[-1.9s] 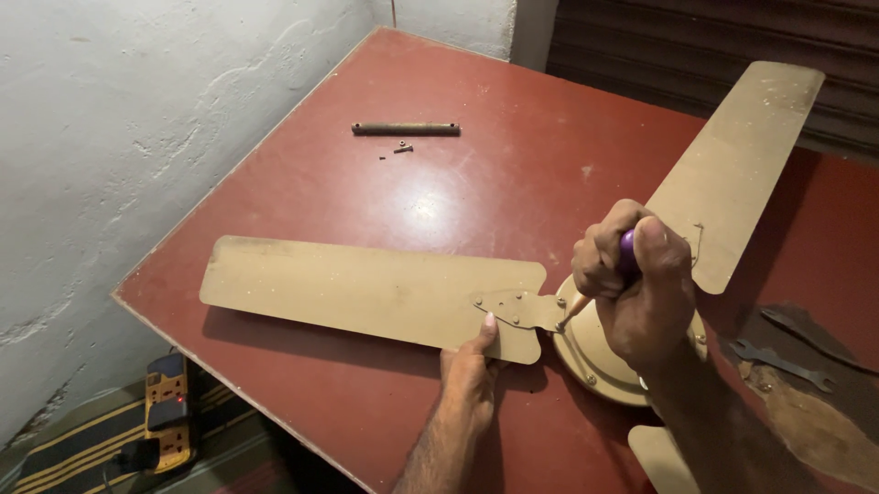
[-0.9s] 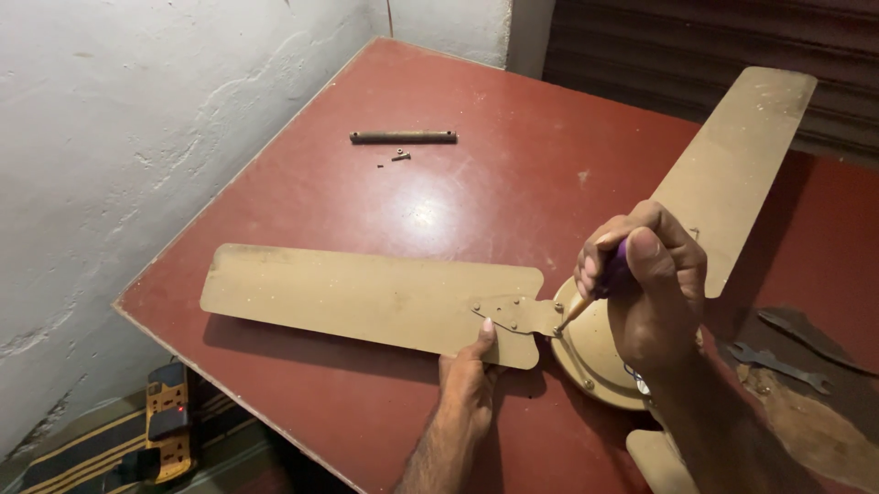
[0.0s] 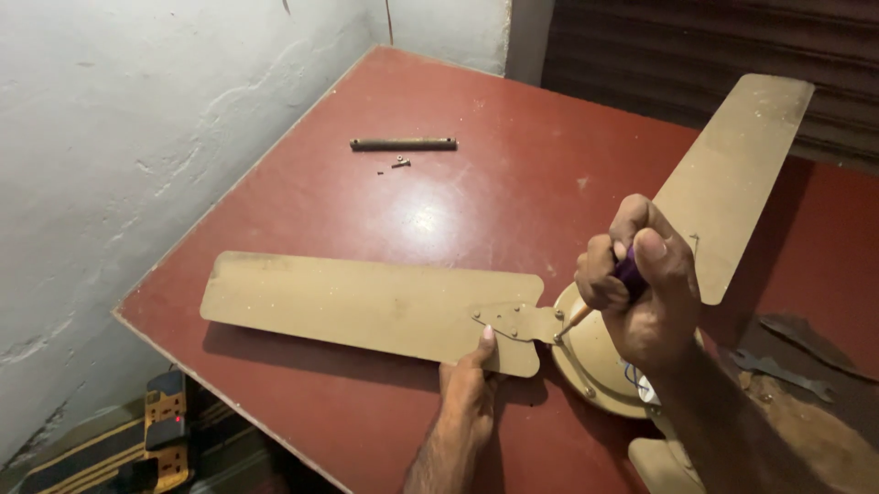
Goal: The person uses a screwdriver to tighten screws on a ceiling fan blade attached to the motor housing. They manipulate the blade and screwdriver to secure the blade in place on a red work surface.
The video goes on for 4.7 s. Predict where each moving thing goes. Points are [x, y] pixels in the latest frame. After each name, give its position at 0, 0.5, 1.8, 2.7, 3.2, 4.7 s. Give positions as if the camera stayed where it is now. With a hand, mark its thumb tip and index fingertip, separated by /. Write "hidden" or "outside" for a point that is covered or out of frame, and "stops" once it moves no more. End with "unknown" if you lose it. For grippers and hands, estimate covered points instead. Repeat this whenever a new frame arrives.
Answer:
purple-handled screwdriver: [625, 274] [629, 275] [624, 259] [638, 252] [620, 257] [636, 260]
right hand: [656, 232]/[627, 255] [664, 233]/[622, 280] [666, 218]/[623, 242] [679, 213]/[629, 262] [663, 216]/[617, 231] [683, 220]/[629, 255]

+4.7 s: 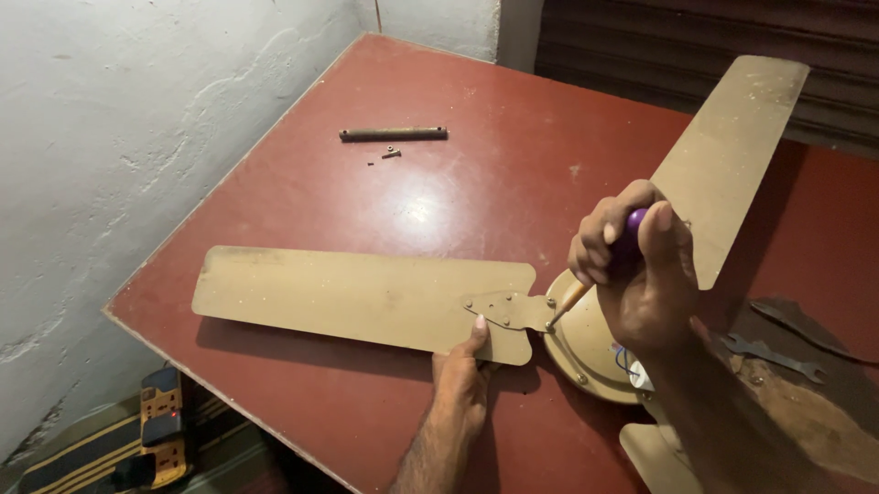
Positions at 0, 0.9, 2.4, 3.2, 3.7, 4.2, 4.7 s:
right hand: [670, 206]/[618, 243] [634, 204]/[603, 248] [656, 195]/[605, 236] [656, 207]/[615, 228] [669, 203]/[610, 238] [685, 211]/[621, 230] [672, 200]/[619, 223]

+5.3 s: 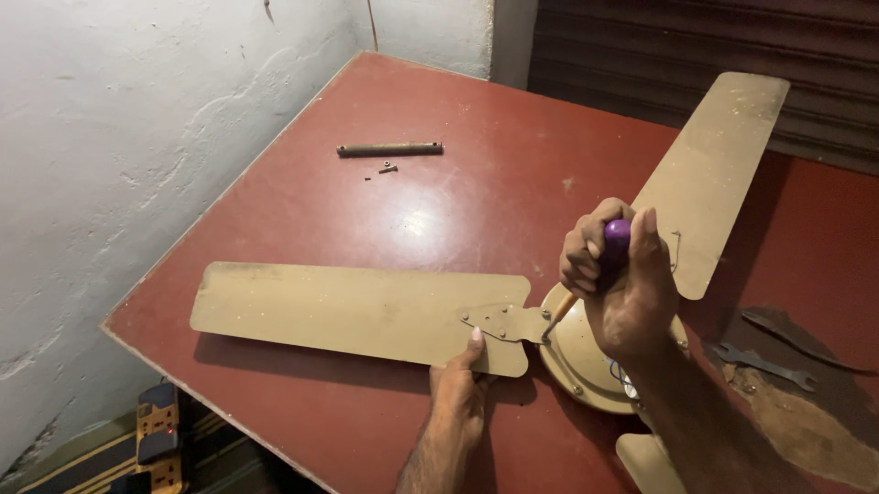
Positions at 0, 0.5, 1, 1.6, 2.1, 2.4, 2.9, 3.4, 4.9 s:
purple-handled screwdriver: [613, 248] [613, 253] [590, 265] [610, 259] [609, 263] [605, 268] [610, 257] [604, 264] [620, 263]
right hand: [658, 211]/[604, 251] [658, 212]/[606, 250] [630, 226]/[596, 236] [649, 227]/[611, 230] [653, 224]/[610, 235] [663, 224]/[611, 247] [666, 220]/[611, 239] [650, 217]/[623, 236] [691, 219]/[644, 242]

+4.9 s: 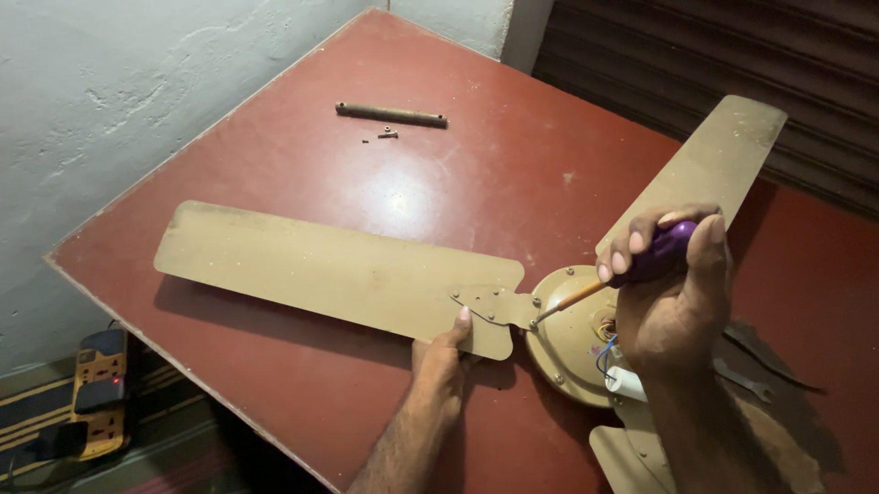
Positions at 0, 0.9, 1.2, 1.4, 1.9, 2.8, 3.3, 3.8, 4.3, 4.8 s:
purple-handled screwdriver: [640, 263] [649, 255] [631, 262] [636, 260] [637, 245] [632, 252] [622, 259] [638, 254] [634, 259] [633, 260]
right hand: [725, 227]/[667, 245] [722, 226]/[658, 234] [713, 220]/[643, 240] [713, 218]/[640, 244] [695, 223]/[647, 230] [693, 229]/[639, 231] [697, 224]/[629, 238] [717, 229]/[633, 248] [712, 226]/[641, 237] [713, 226]/[627, 257]

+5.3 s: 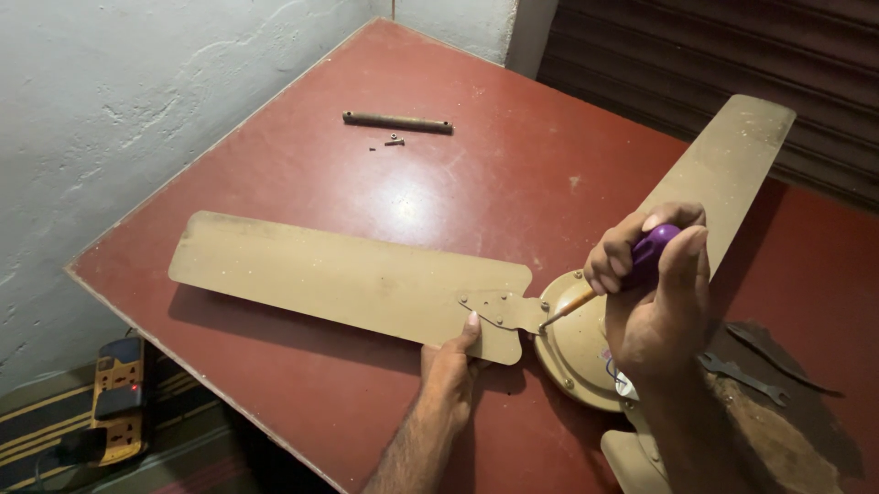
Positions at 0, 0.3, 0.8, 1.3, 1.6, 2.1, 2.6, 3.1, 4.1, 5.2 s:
purple-handled screwdriver: [640, 261] [633, 267] [624, 270] [608, 270] [601, 262] [621, 262] [601, 268] [600, 267] [592, 269] [611, 265]
right hand: [705, 234]/[651, 236] [701, 235]/[647, 239] [704, 234]/[636, 245] [695, 235]/[622, 251] [678, 223]/[612, 238] [692, 228]/[662, 225] [603, 254]/[640, 229] [611, 256]/[638, 231] [594, 250]/[629, 221] [615, 249]/[649, 221]

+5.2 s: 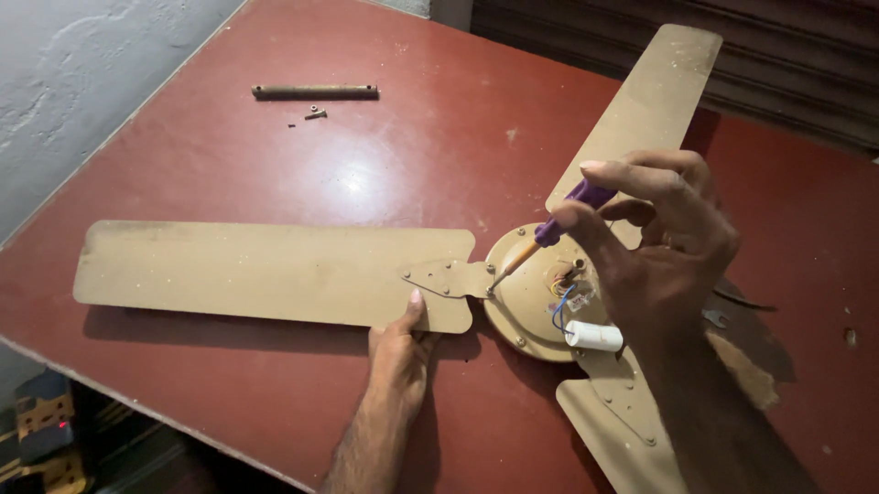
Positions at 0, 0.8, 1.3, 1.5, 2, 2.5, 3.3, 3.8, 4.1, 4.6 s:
purple-handled screwdriver: [554, 229] [548, 222] [544, 219] [538, 224] [535, 225] [540, 214] [549, 221] [549, 228] [601, 221] [770, 266]
left hand: [417, 294]/[414, 280] [418, 292]/[415, 281] [418, 294]/[414, 282] [417, 294]/[415, 282] [418, 294]/[413, 284] [418, 294]/[414, 283] [418, 295]/[415, 282] [420, 296]/[416, 284] [417, 296]/[414, 290] [400, 334]/[407, 333]
right hand: [556, 211]/[589, 176] [567, 201]/[577, 164] [533, 218]/[560, 166] [538, 215]/[557, 162] [539, 213]/[551, 166] [529, 218]/[548, 151] [536, 230]/[561, 171] [552, 226]/[567, 164] [633, 195]/[652, 135] [760, 283]/[783, 246]

